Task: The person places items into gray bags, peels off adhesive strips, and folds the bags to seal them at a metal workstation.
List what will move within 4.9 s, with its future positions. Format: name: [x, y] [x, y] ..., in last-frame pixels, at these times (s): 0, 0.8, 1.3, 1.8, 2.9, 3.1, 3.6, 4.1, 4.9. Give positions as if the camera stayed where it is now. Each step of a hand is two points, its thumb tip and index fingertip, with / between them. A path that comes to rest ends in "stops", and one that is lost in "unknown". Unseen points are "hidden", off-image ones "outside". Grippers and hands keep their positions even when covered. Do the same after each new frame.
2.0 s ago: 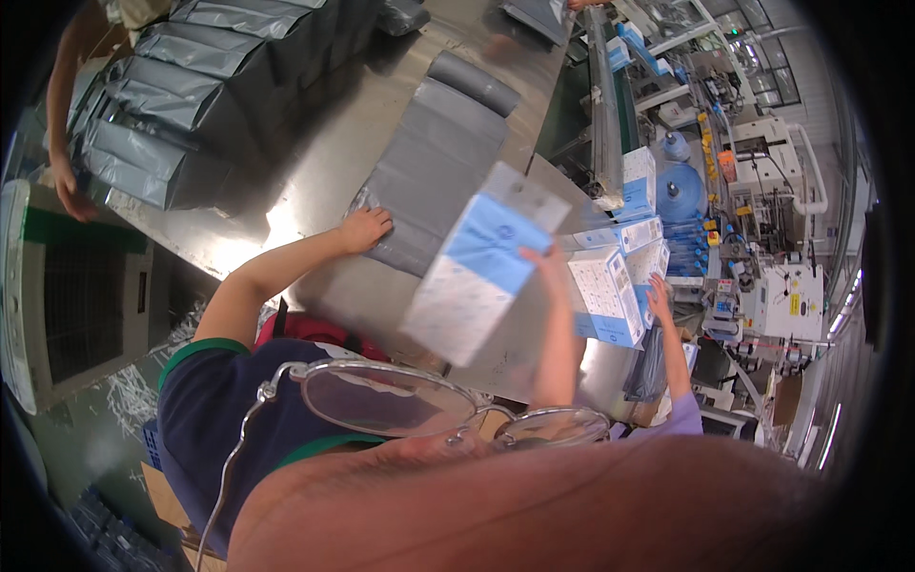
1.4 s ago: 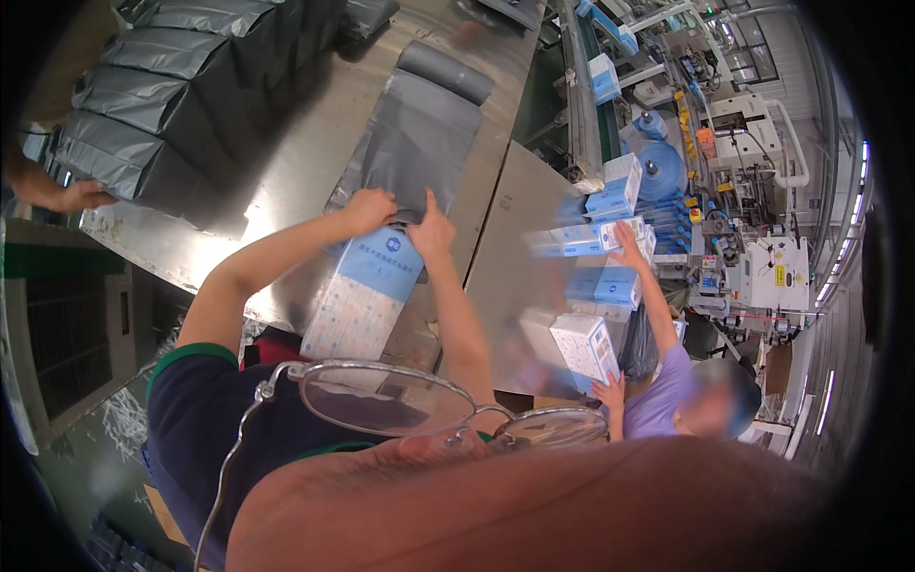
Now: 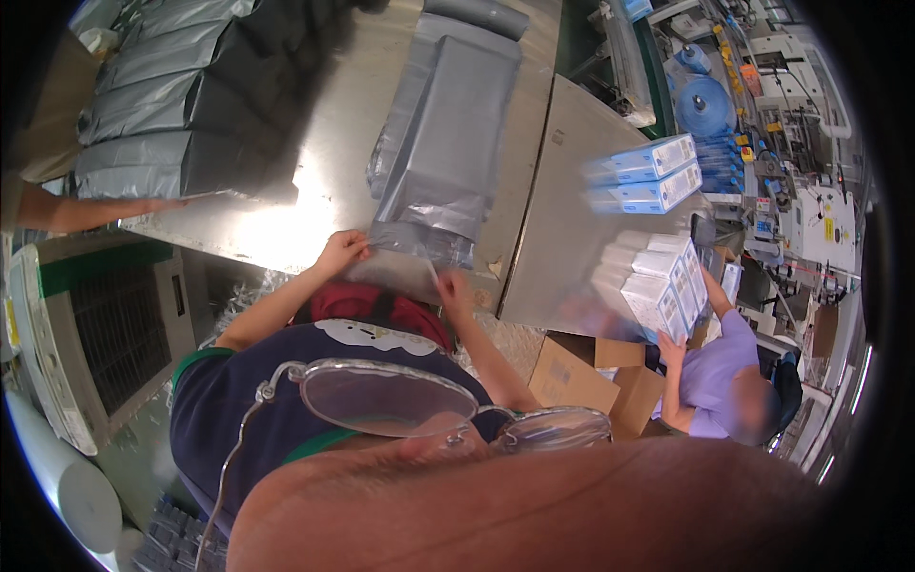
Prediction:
blue and white tissue pack: [650, 193] [650, 193] [650, 193] [623, 211] [419, 231] [419, 231] hidden hidden hidden
gray plastic mailer bag: [443, 153] [441, 130] [403, 140] [271, 111] [234, 91] stops
gray plastic mailer bag: hidden hidden [482, 122] [482, 122] [457, 95] [456, 101] [438, 184] [447, 142] [451, 132]
left hand: [364, 245]/[368, 245] [385, 166]/[378, 177] [368, 148]/[359, 100] [255, 132]/[283, 78] [435, 147]/[433, 143] [415, 151]/[415, 145] [372, 233]/[370, 232] [376, 226]/[373, 235] [375, 197]/[383, 191]
right hand: [440, 291]/[441, 283] [471, 202]/[472, 200] [618, 193]/[626, 172] [604, 202]/[620, 162] [476, 156]/[488, 123] [486, 173]/[506, 156] [462, 253]/[460, 252] [387, 227]/[391, 218] [470, 247]/[457, 228]

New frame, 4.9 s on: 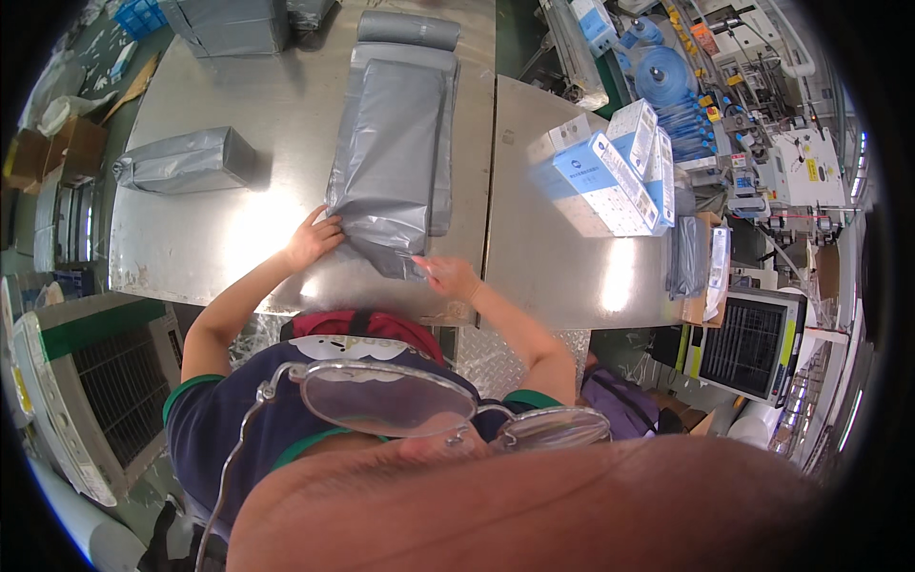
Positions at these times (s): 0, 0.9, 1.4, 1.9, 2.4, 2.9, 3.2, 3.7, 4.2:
blue and white tissue pack: [606, 186] [606, 186] [606, 186] [606, 186] [610, 170] [418, 245] [388, 250] stops
gray plastic mailer bag: [389, 169] [392, 151] [391, 147] [227, 202] [197, 172] [194, 157] stops
gray plastic mailer bag: hidden hidden hidden [404, 141] [404, 141] [408, 129] [405, 120] [409, 118] [407, 134]
left hand: [333, 245]/[340, 238] [332, 193]/[335, 205] [350, 174]/[334, 152] [175, 227]/[187, 180] [200, 172]/[211, 139] [374, 208]/[384, 192] [372, 175]/[376, 166] [373, 176]/[371, 169] [358, 206]/[355, 204]
right hand: [435, 275]/[418, 259] [441, 219]/[438, 218] [446, 203]/[461, 179] [547, 272]/[557, 246] [586, 197]/[595, 155] [468, 203]/[476, 186] [432, 182]/[430, 180] [446, 174]/[464, 150] [443, 219]/[441, 218]

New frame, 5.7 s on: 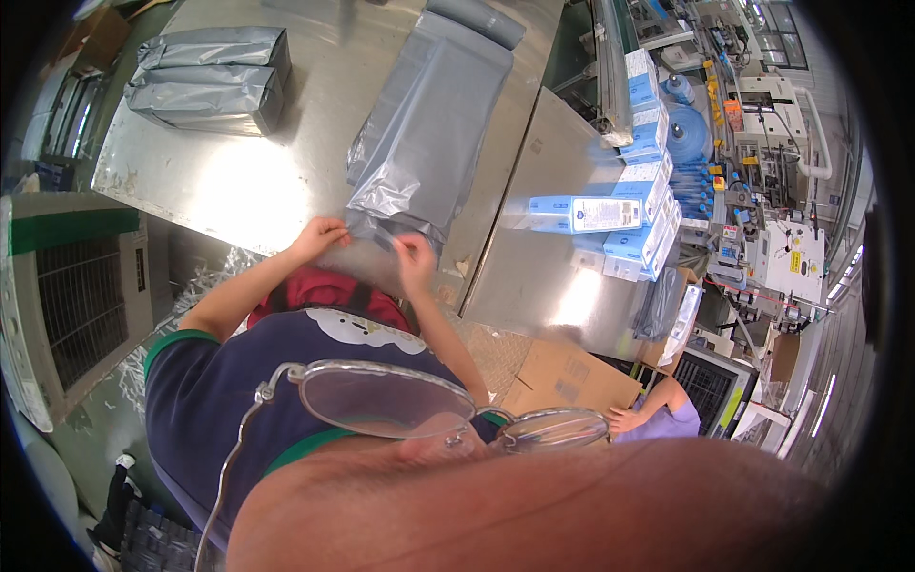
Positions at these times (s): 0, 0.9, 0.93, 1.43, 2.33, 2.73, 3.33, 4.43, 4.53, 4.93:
blue and white tissue pack: [588, 214] [588, 214] [588, 214] [586, 220] [386, 229] [386, 229] hidden hidden hidden hidden
gray plastic mailer bag: [426, 147] [435, 123] [436, 122] [311, 171] [189, 138] stops
gray plastic mailer bag: hidden hidden hidden [439, 119] [434, 108] [440, 105] [410, 157] [426, 136] stops
left hand: [345, 231]/[348, 236] [374, 142]/[366, 139] [376, 141]/[368, 127] [233, 190]/[246, 130] [394, 158]/[392, 152] [394, 152]/[391, 146] [340, 216]/[337, 216] [342, 218]/[339, 217] [342, 218]/[339, 218] [350, 218]/[353, 221]
right hand: [395, 249]/[399, 245] [448, 185]/[448, 185] [445, 187]/[450, 180] [557, 225]/[563, 180] [458, 186]/[459, 175] [455, 173]/[478, 152] [421, 254]/[426, 253] [403, 262]/[421, 237] [376, 239]/[396, 209] [382, 215]/[385, 215]

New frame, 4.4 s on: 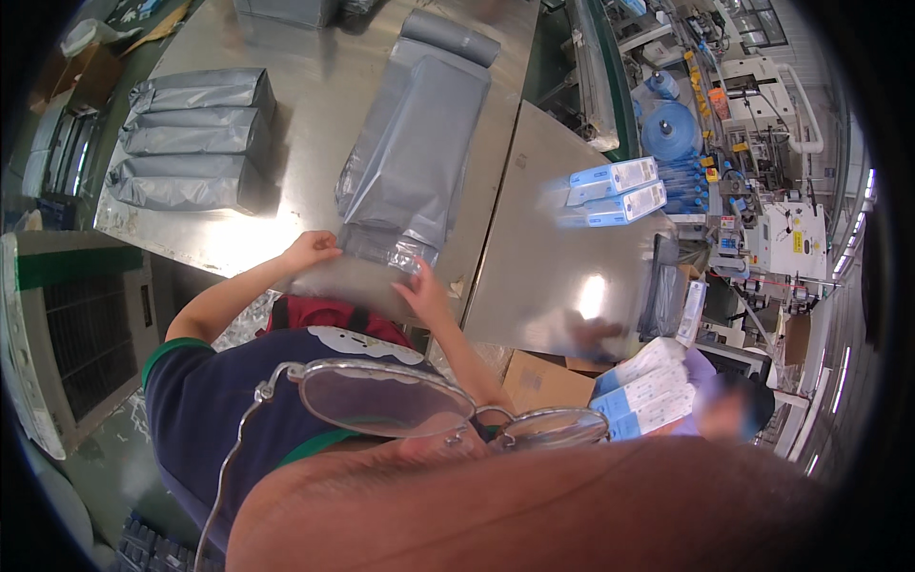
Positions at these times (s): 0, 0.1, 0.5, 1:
left hand: [337, 251]/[334, 251] [337, 251]/[334, 251] [345, 250]/[348, 253] [339, 220]/[360, 215]
right hand: [400, 290]/[416, 264] [371, 270]/[388, 239] [376, 246]/[379, 246] [442, 271]/[432, 252]

